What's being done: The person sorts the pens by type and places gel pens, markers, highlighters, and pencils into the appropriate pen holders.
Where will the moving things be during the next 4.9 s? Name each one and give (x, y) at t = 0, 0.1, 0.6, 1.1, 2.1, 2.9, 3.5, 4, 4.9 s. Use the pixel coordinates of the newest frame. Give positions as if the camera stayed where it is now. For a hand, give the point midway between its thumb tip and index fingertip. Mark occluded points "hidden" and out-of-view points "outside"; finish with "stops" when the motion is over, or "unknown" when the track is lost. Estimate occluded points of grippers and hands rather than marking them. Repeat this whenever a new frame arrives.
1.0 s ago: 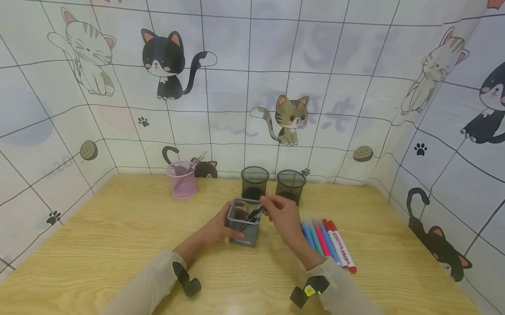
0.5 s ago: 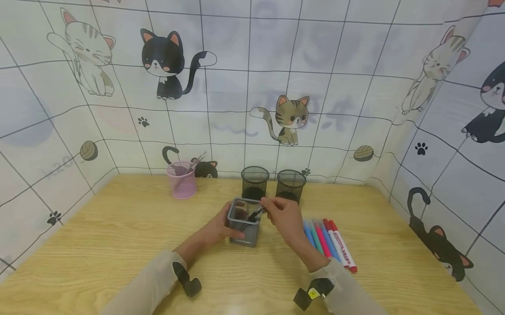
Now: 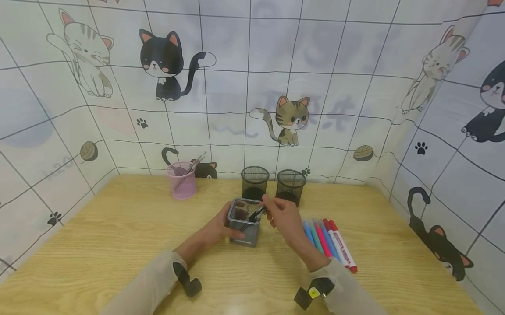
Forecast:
black-capped clear gel pen: hidden hidden (307, 257) (307, 257) (303, 249) (297, 253) (295, 251) (294, 248) (295, 219)
right hand: (264, 203) (265, 203) (274, 202) (297, 214) (301, 235) (293, 241) (292, 243) (291, 240) (295, 202)

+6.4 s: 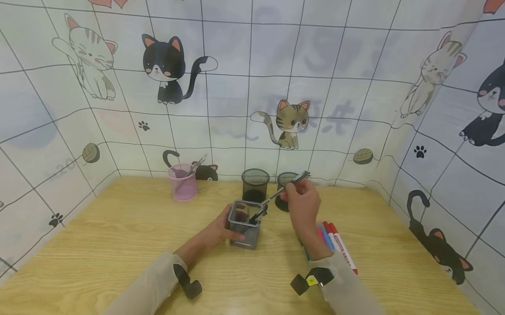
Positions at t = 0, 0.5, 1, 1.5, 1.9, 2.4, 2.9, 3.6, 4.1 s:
black-capped clear gel pen: (283, 190) (270, 197) (259, 211) (254, 214) (255, 215) stops
right hand: (292, 184) (279, 190) (271, 196) (267, 197) (267, 196) (267, 199) (268, 199) (295, 201) (302, 220)

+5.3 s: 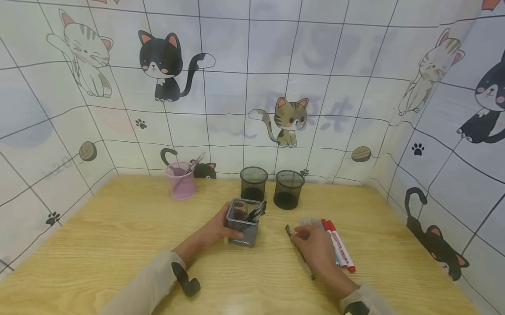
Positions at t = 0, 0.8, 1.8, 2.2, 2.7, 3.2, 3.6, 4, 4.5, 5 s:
black-capped clear gel pen: (300, 252) (290, 251) (294, 240) (296, 225) (294, 197) (284, 188) (268, 198) (259, 207) (255, 213) (255, 213)
right hand: (297, 234) (284, 243) (289, 225) (298, 208) (304, 189) (295, 181) (280, 191) (272, 197) stops

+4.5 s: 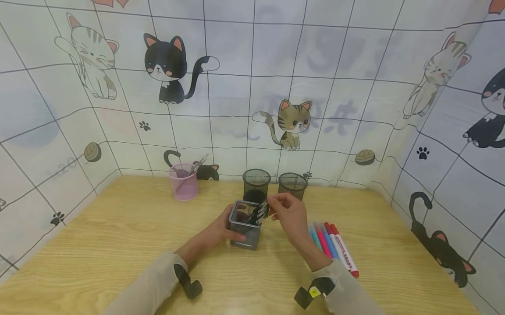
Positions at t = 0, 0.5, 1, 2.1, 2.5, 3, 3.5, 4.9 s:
gray square mesh pen holder: (245, 226) (245, 226) (244, 223) (221, 192) (221, 188) (223, 186) stops
left hand: (248, 222) (248, 222) (246, 220) (222, 191) (222, 185) (222, 183) (221, 179) (258, 177)
right hand: (272, 199) (270, 200) (275, 201) (312, 230) (316, 238) (315, 240) (314, 241) (313, 236)

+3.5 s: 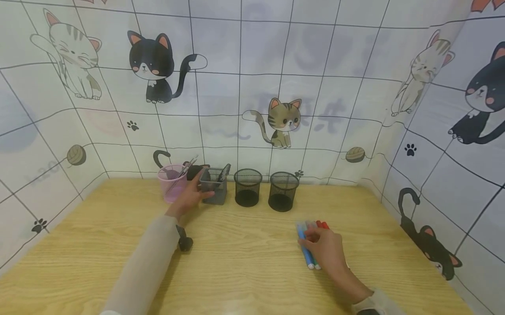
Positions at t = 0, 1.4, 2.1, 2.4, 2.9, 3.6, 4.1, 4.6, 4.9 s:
black round mesh pen holder: (248, 187) (249, 184) (244, 204) (244, 217) (245, 220) stops
left hand: (212, 180) (250, 176) (245, 195) (245, 208) (247, 211) stops
right hand: (306, 239) (305, 235) (303, 235) (304, 233) (304, 234) (302, 235) (296, 235) (293, 236) (297, 236)

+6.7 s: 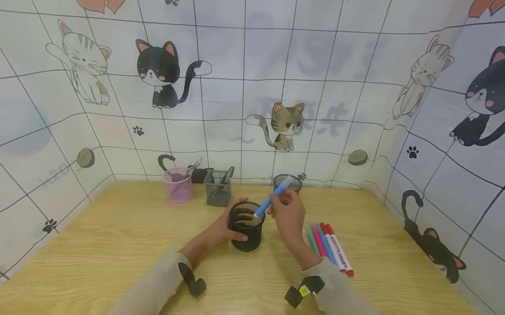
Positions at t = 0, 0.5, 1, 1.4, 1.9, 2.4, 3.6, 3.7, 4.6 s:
blue marker: (272, 198) (264, 205) (255, 217) stops
green marker: (314, 245) (314, 245) (314, 245) (314, 245) (314, 245) (314, 245) (314, 245) (314, 245) (310, 254)
right hand: (277, 193) (268, 200) (266, 203) (265, 207) (265, 206) (267, 205) (314, 230) (314, 231) (307, 239)

